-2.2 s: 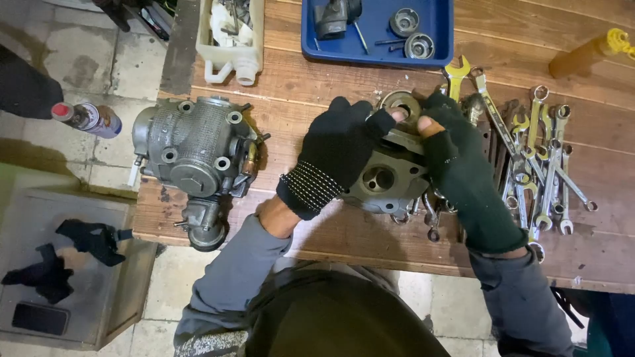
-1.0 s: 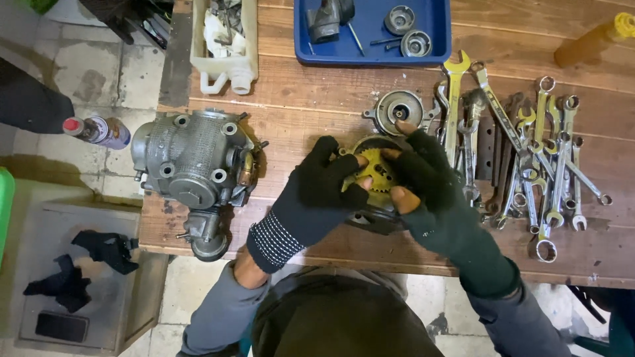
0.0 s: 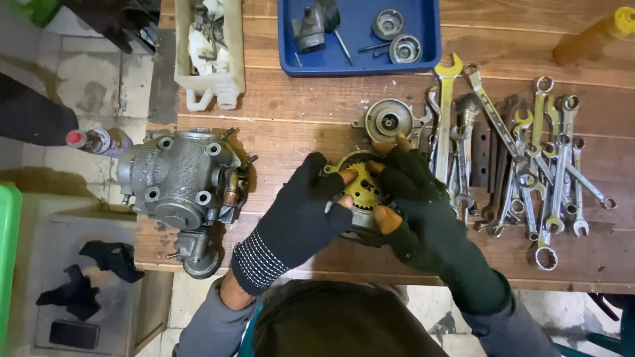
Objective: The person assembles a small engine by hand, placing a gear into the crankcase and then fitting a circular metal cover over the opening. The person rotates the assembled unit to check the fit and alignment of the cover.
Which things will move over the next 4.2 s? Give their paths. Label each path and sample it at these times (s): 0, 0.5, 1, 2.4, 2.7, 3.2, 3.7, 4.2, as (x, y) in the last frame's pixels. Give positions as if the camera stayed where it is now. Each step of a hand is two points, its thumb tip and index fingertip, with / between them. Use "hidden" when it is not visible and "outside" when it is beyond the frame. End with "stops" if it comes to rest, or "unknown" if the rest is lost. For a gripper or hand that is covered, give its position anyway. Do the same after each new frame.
grey metal engine housing with round opening: (364, 198) (367, 204) (367, 197) (368, 192) (369, 193) (371, 188) (366, 197) (365, 203)
toothed metal gear: (363, 185) (367, 193) (366, 188) (368, 183) (369, 184) (372, 178) (365, 190) (362, 202)
left hand: (347, 203)/(348, 175) (347, 207)/(352, 170) (347, 211)/(350, 166) (350, 209)/(347, 164) (350, 211)/(347, 167) (347, 207)/(349, 170) (348, 198)/(348, 174) (340, 212)/(348, 199)
right hand: (380, 209)/(376, 164) (412, 244)/(408, 172) (391, 241)/(407, 177) (393, 237)/(399, 176) (388, 239)/(399, 180) (440, 171)/(436, 165) (447, 96)/(429, 91) (379, 150)/(382, 101)

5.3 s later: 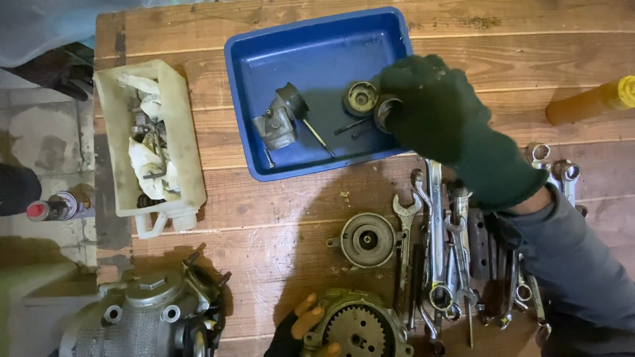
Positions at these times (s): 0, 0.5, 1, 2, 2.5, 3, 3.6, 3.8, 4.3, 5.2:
grey metal engine housing with round opening: (357, 331) (357, 345) outside outside outside outside outside outside outside outside
toothed metal gear: (355, 337) (355, 331) (365, 350) outside outside outside outside outside stops
left hand: (336, 342)/(321, 307) (307, 335)/(317, 305) outside outside outside outside outside outside outside outside
right hand: (390, 101)/(376, 91) (463, 165)/(460, 138) (529, 315)/(524, 292) (490, 309)/(496, 317) outside outside outside outside outside outside

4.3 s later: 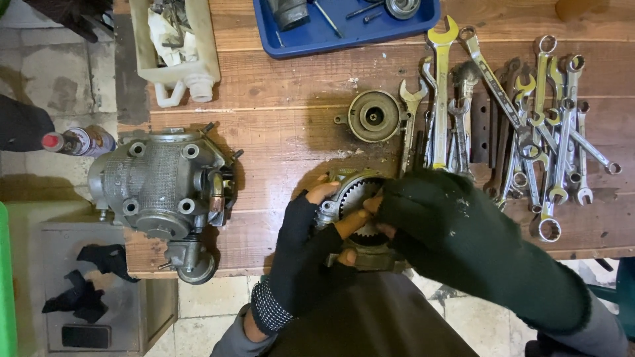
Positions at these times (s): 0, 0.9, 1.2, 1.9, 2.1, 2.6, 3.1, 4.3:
left hand: (353, 250)/(358, 210) (355, 250)/(350, 201) (355, 251)/(351, 200) (354, 250)/(350, 197) (353, 250)/(351, 199) (352, 250)/(354, 216) stops
right hand: (379, 218)/(371, 207) (372, 212)/(367, 193) (379, 215)/(361, 210) (381, 215)/(367, 208) (376, 213)/(371, 203) (386, 214)/(372, 202) (382, 212)/(368, 205) (379, 217)/(373, 202)

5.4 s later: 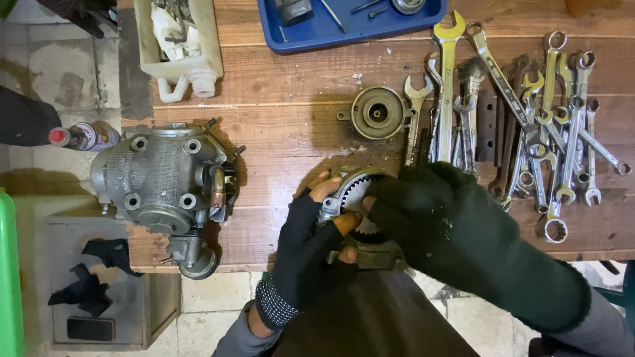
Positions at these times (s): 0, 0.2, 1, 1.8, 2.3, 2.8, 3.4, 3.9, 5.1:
right hand: (379, 214)/(372, 205) (379, 211)/(370, 195) (375, 217)/(367, 201) (380, 222)/(378, 211) (378, 218)/(373, 209) (389, 218)/(373, 208) (386, 213)/(374, 198) (392, 216)/(366, 197) (393, 214)/(367, 202)

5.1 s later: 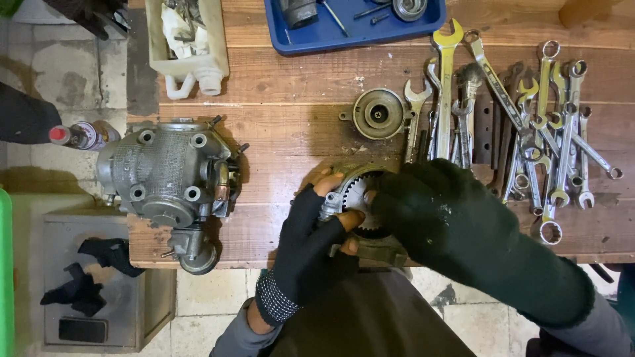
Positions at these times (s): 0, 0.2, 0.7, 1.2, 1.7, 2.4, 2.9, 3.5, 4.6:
left hand: (355, 225)/(357, 212) (360, 230)/(356, 214) (351, 221)/(344, 179) (353, 224)/(352, 194) (352, 224)/(347, 188) (353, 224)/(341, 180) (352, 227)/(343, 180) (356, 222)/(355, 203) (352, 220)/(345, 180)
right hand: (394, 208)/(369, 194) (389, 208)/(372, 197) (378, 221)/(367, 200) (397, 208)/(368, 190) (387, 205)/(372, 199) (390, 220)/(366, 199) (382, 207)/(363, 197) (382, 208)/(358, 192) (387, 210)/(363, 193)

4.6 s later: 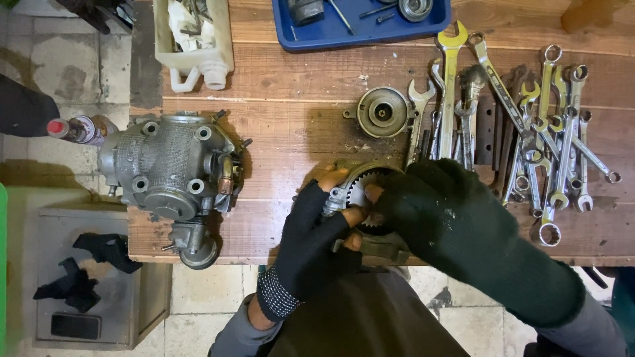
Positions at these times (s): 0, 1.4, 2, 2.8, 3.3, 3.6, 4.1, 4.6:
left hand: (355, 216)/(349, 176) (359, 220)/(358, 198) (356, 218)/(349, 178) (360, 223)/(359, 197) (356, 217)/(356, 195) (359, 223)/(357, 206) (360, 223)/(358, 208) (355, 216)/(346, 173)
right hand: (391, 207)/(369, 189) (396, 204)/(382, 194) (390, 206)/(369, 192) (399, 201)/(367, 195) (367, 207)/(384, 202) (373, 207)/(379, 194) (394, 196)/(379, 197) (397, 198)/(365, 194)

